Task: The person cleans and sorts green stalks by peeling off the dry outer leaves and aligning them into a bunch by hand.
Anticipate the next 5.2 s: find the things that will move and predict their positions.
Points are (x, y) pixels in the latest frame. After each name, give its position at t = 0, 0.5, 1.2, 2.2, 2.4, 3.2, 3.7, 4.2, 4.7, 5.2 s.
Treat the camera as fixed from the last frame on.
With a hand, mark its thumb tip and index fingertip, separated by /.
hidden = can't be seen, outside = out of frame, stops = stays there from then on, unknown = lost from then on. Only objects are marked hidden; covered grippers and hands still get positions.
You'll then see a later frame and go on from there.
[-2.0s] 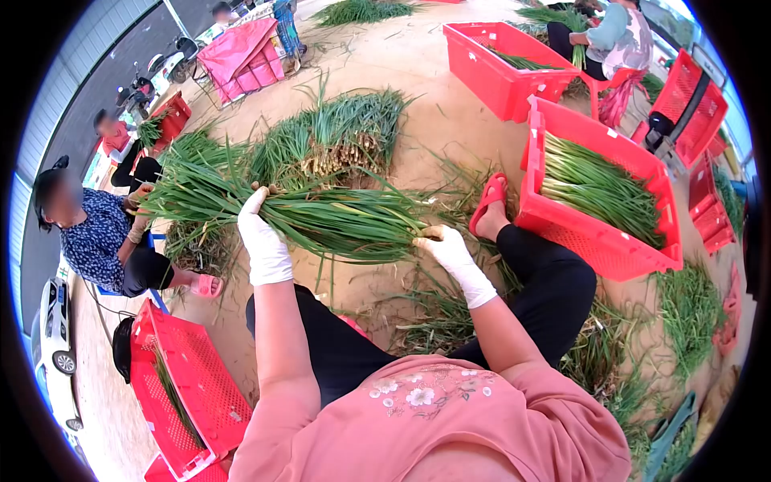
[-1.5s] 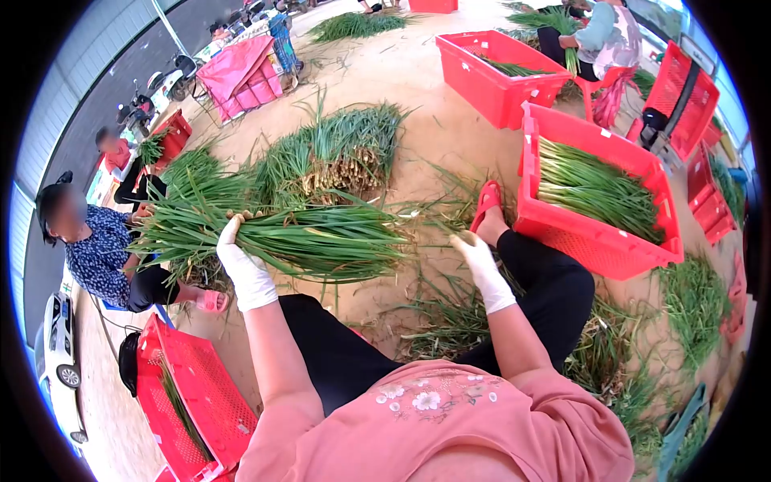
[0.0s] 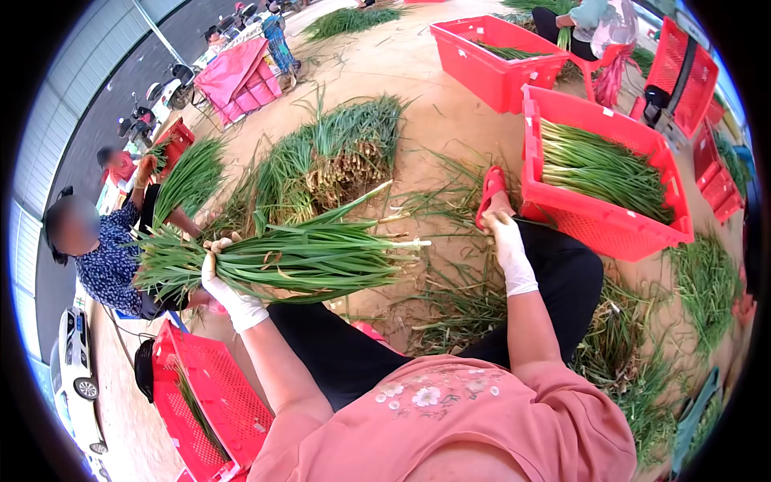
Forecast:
bunch of green stalks: (275, 258) (281, 262) (279, 265) (286, 268) (285, 268) (290, 276) (298, 275) (313, 272) (328, 267) (308, 274)
left hand: (207, 253)/(216, 250) (212, 252)/(217, 246) (221, 258)/(215, 242) (239, 265)/(230, 246) (233, 273)/(222, 254) (237, 284)/(228, 272) (250, 278)/(242, 263) (267, 271)/(260, 259) (299, 268)/(287, 251) (268, 273)/(259, 261)
right hand: (486, 215)/(483, 213) (430, 270)/(428, 260) (405, 248)/(402, 234) (488, 188)/(488, 189) (431, 258)/(432, 252) (430, 245)/(429, 242) (399, 264)/(391, 260) (422, 243)/(414, 245) (402, 223)/(394, 225) (607, 187)/(605, 182)

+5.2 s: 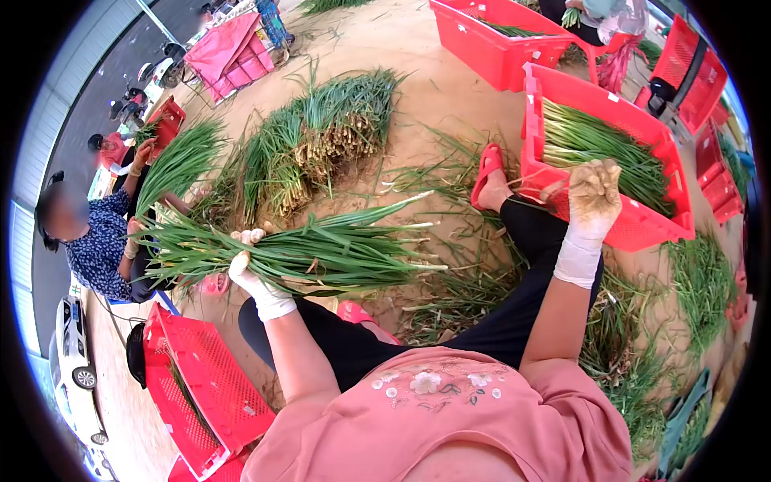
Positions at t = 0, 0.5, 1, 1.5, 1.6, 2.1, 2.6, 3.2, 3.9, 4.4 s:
bunch of green stalks: (289, 254) (287, 255) (289, 258) (287, 261) (284, 261) (289, 261) (283, 258) (287, 252) (290, 236) (279, 232)
left hand: (247, 254)/(238, 242) (236, 265)/(224, 254) (236, 263)/(226, 256) (220, 272)/(212, 266) (217, 274)/(208, 264) (219, 263)/(218, 261) (211, 263)/(209, 259) (223, 253)/(215, 242) (208, 241)/(215, 230) (204, 238)/(211, 225)
right hand: (617, 173)/(614, 168) (404, 237)/(403, 225) (409, 247)/(406, 240) (492, 222)/(490, 224) (477, 226)/(481, 223) (419, 240)/(416, 238) (466, 222)/(462, 219) (417, 244)/(414, 245) (502, 217)/(500, 217) (412, 232)/(416, 222)

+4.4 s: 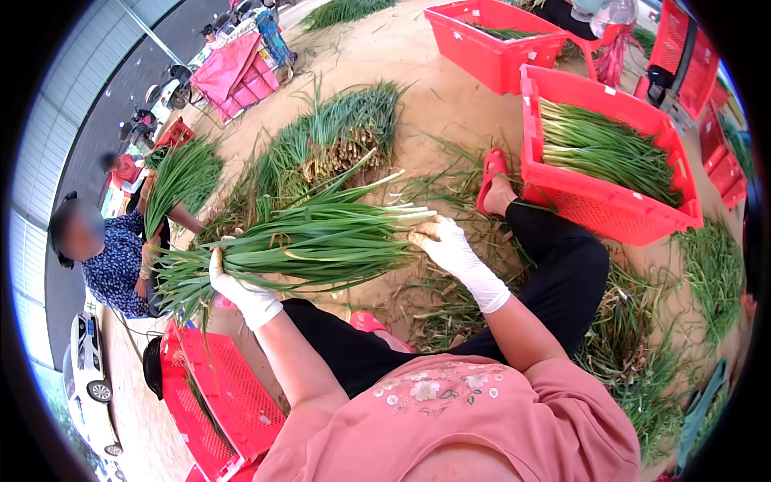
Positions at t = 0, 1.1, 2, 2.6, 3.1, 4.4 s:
bunch of green stalks: (287, 245) (291, 253) (289, 255) (271, 248) (282, 250) (305, 252)
left hand: (216, 252)/(222, 239) (224, 239)/(232, 238) (225, 241)/(233, 240) (197, 242)/(204, 239) (226, 237)/(226, 234) (271, 231)/(271, 225)
right hand: (414, 240)/(418, 229) (416, 245)/(417, 238) (404, 245)/(398, 244) (445, 244)/(453, 236) (409, 251)/(416, 248) (450, 176)/(443, 184)

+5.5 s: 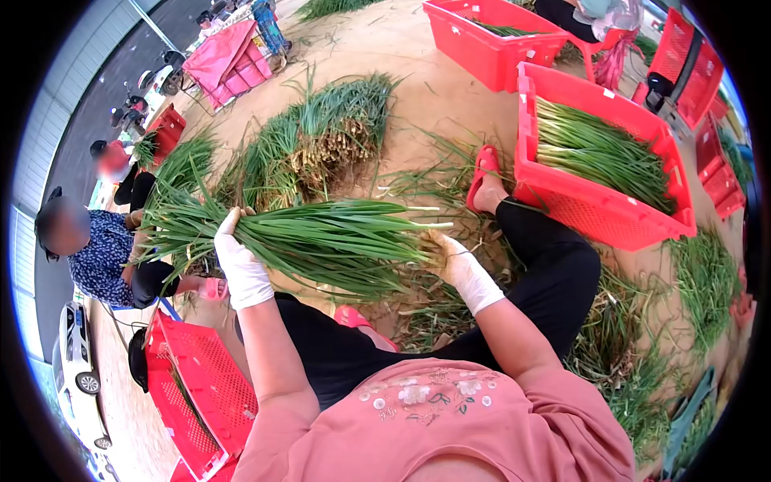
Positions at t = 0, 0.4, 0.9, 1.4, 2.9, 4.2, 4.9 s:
bunch of green stalks: (293, 237) (295, 242) (296, 244) (292, 244) (296, 251) (287, 253) (274, 259)
left hand: (233, 212)/(237, 208) (235, 219)/(240, 218) (242, 219)/(245, 219) (230, 223)/(234, 223) (233, 234)/(238, 236) (228, 234)/(233, 235) (216, 239)/(220, 241)
right hand: (433, 230)/(422, 235) (404, 251)/(406, 241) (432, 231)/(426, 231) (494, 227)/(494, 226) (426, 227)/(422, 233) (450, 242)/(451, 238) (382, 259)/(385, 242)

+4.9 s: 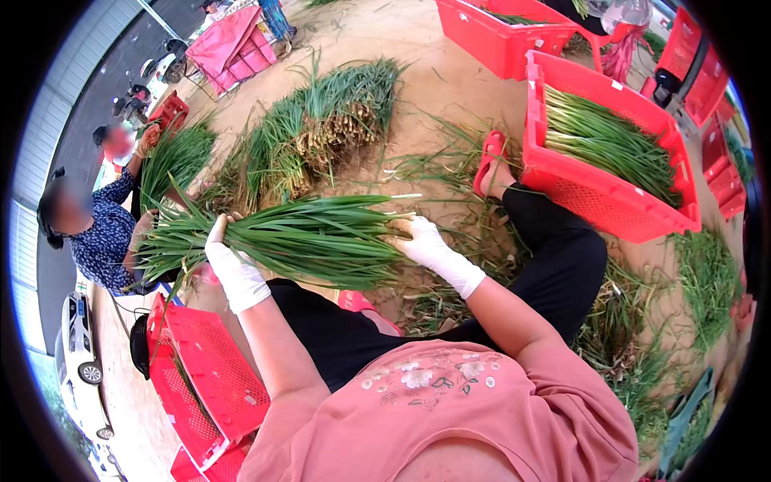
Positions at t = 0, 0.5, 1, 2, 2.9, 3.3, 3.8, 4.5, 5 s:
bunch of green stalks: (279, 237) (283, 238) (280, 234) (278, 223) (366, 155) (297, 167) (288, 197) (282, 207) (286, 214)
left hand: (221, 217)/(224, 219) (228, 215)/(231, 217) (221, 210)/(226, 212) (242, 192)/(248, 192) (366, 120)/(378, 97) (267, 135)/(269, 134) (246, 165)/(248, 164) (227, 189)/(229, 186) (230, 197)/(237, 193)
right hand: (390, 239)/(392, 223) (395, 249)/(402, 239) (454, 250)/(458, 249) (445, 221)/(442, 188) (375, 159)/(365, 173) (414, 225)/(413, 221) (408, 214)/(409, 211) (425, 203)/(427, 196) (532, 174)/(533, 179)

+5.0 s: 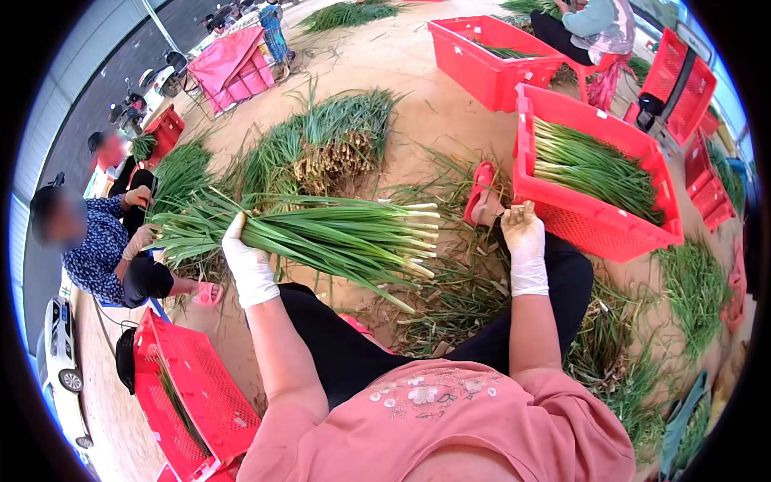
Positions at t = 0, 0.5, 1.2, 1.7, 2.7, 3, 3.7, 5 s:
bunch of green stalks: (293, 235) (297, 234) (303, 235) (308, 238) (317, 244) (316, 246) (322, 250) (306, 259)
left hand: (239, 215)/(245, 211) (249, 216)/(251, 211) (256, 216)/(258, 213) (268, 214)/(274, 212) (239, 223)/(250, 220) (240, 225)/(251, 223) (249, 222)/(259, 222) (233, 227)/(244, 224)
right hand: (523, 202)/(524, 206) (407, 228)/(417, 221) (414, 219)/(414, 215) (403, 221)/(402, 220) (443, 226)/(446, 210) (422, 226)/(413, 210) (436, 218)/(437, 211) (410, 273)/(395, 260)

